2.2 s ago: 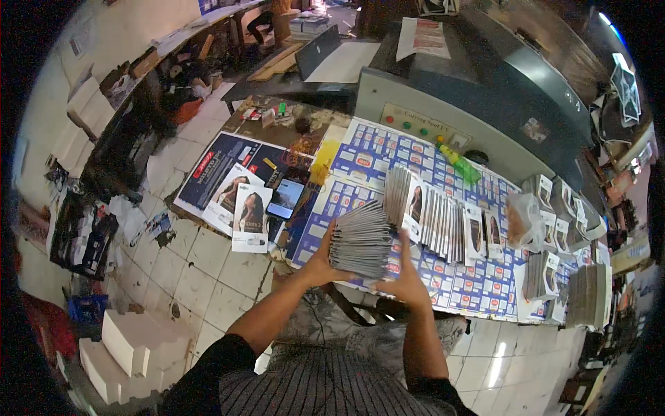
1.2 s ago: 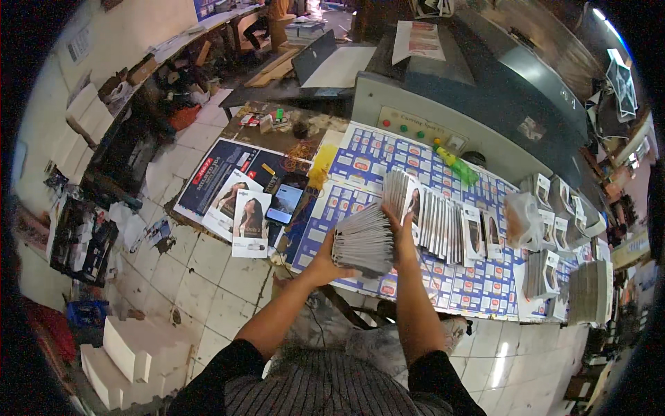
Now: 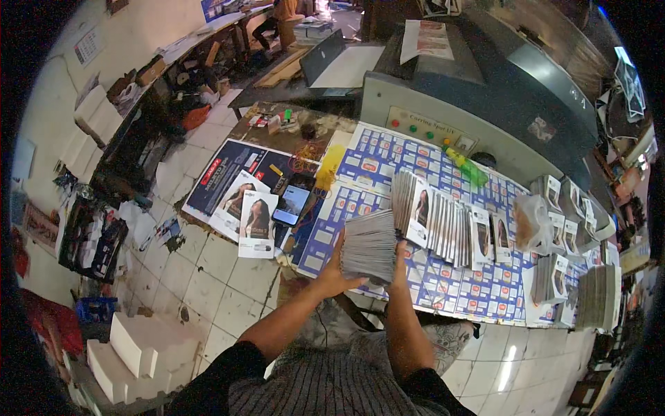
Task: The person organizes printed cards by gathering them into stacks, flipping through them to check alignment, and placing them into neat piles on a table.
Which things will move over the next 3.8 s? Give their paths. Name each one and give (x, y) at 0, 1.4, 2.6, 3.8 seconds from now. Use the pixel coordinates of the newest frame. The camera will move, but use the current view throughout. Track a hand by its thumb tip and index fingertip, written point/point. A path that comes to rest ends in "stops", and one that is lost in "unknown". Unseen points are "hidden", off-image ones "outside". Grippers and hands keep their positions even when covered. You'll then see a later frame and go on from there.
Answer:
thick stack of printed cards: (369, 245) (376, 257) (364, 247) (375, 252)
left hand: (364, 277)/(340, 226) (372, 292)/(344, 238) (370, 285)/(348, 233) (369, 295)/(342, 241)
right hand: (403, 236)/(380, 227) (414, 249)/(384, 237) (349, 295)/(370, 244) (411, 276)/(391, 263)

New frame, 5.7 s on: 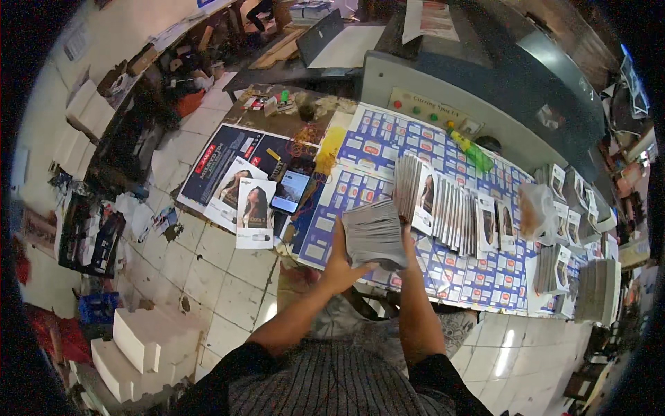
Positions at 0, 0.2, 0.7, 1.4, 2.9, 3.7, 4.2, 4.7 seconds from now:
thick stack of printed cards: (374, 235) (374, 238) (369, 237) (385, 257) (465, 319) (502, 284) (495, 281) (493, 279)
left hand: (375, 267)/(335, 217) (376, 272)/(340, 221) (364, 264)/(344, 225) (387, 270)/(383, 249) (473, 316)/(500, 301) (495, 299)/(486, 276) (451, 294)/(446, 271) (398, 283)/(400, 260)
right hand: (405, 218)/(378, 217) (408, 225)/(381, 222) (401, 229)/(382, 219) (382, 295)/(411, 260) (464, 321)/(477, 300) (514, 288)/(509, 286) (522, 284)/(519, 287) (515, 285)/(520, 284)

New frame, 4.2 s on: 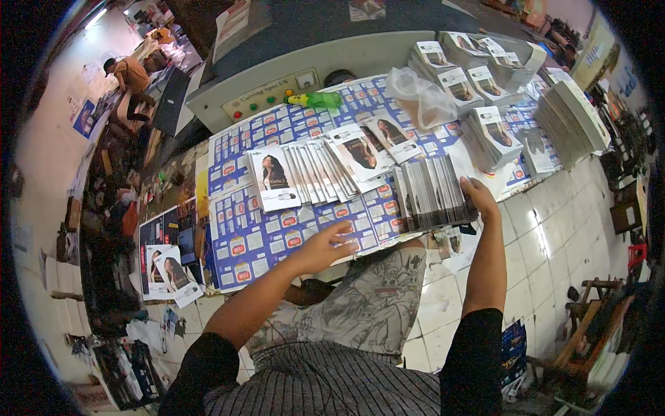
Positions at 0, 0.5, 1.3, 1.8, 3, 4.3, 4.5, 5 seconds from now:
single folded printed card: hidden hidden (274, 254) (260, 259) (266, 251) (259, 255) stops
left hand: (355, 245)/(347, 223) (292, 266)/(289, 245) (268, 262)/(280, 256) (237, 268)/(251, 252) (276, 261)/(269, 238) unknown
right hand: (460, 176)/(467, 179) (451, 183)/(464, 176) (286, 265)/(292, 234) (274, 267)/(274, 259) (273, 257)/(270, 234) (260, 258)/(255, 231) stops

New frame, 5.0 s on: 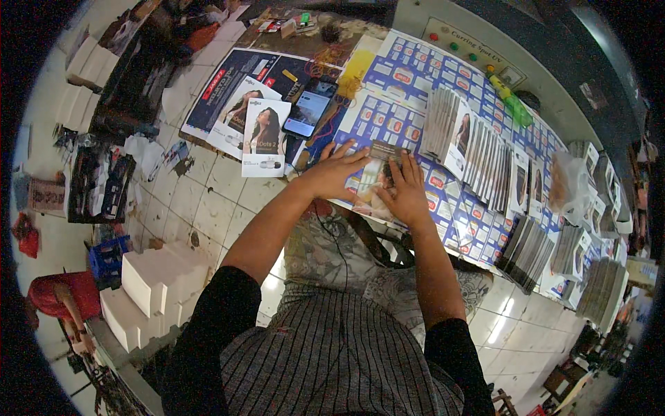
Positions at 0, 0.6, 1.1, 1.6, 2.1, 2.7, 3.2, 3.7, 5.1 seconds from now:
single folded printed card: (376, 181) (376, 178) (378, 182) (379, 180) (379, 181) (375, 179) (378, 197) (417, 230) hidden
stack of cards with woman's portrait: (451, 131) (451, 131) (451, 131) (451, 131) (451, 131) (451, 131) (451, 131) (447, 134) (390, 160)
left hand: (354, 199)/(368, 154) (354, 200)/(370, 157) (357, 199)/(392, 165) (354, 193)/(391, 166) (350, 196)/(392, 165) (344, 202)/(366, 174) (374, 193)/(370, 163) (455, 122)/(431, 116) (383, 153)/(376, 147)
right hand: (376, 185)/(393, 157) (379, 184)/(393, 156) (447, 215)/(462, 200) (431, 176)/(428, 153) (423, 222)/(412, 205) (382, 191)/(404, 176) (389, 207)/(392, 196) (430, 238)/(427, 226) (431, 159)/(460, 139)

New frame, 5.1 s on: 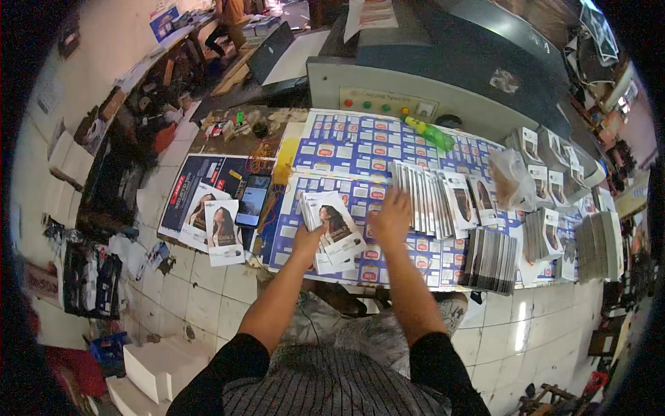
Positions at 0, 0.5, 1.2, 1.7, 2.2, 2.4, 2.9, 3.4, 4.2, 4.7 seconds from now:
small batch of overlapping printed cards: (412, 198) (412, 188) (311, 218) hidden hidden hidden hidden hidden hidden hidden
left hand: (325, 223)/(320, 220) (330, 225)/(329, 222) (324, 211)/(317, 217) (327, 228)/(299, 214) (330, 231)/(317, 208) (326, 252)/(310, 206) (330, 262)/(302, 207) (335, 274)/(307, 214) (338, 270)/(320, 222) (344, 262)/(328, 222)
right hand: (365, 215)/(386, 189) (408, 194)/(416, 173) (329, 244)/(332, 212) (355, 228)/(369, 200) (332, 228)/(347, 207) (334, 238)/(347, 208) (333, 252)/(349, 213) (342, 253)/(350, 219) (337, 280)/(348, 213) (333, 273)/(333, 201)

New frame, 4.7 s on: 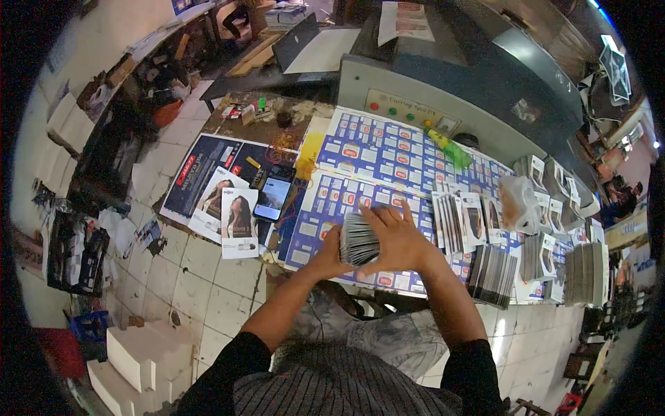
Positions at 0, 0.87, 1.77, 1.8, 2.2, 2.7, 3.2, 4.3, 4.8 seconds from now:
stack of cards with woman's portrait: (364, 237) (371, 231) (372, 233) (373, 235) (365, 234) (369, 237) (353, 247) (344, 249) (343, 251)
left hand: (363, 265)/(348, 223) (354, 260)/(366, 210) (357, 246)/(352, 218) (363, 245)/(355, 218) (359, 251)/(349, 216) (356, 264)/(342, 221) (349, 236)/(336, 225) (350, 215)/(351, 195) (342, 243)/(340, 221)
right hand: (360, 277)/(365, 204) (362, 272)/(370, 237) (383, 264)/(407, 231) (382, 264)/(405, 232) (371, 253)/(381, 228) (368, 263)/(379, 234) (357, 244)/(371, 226) (347, 240)/(353, 221) (350, 237)/(355, 220)

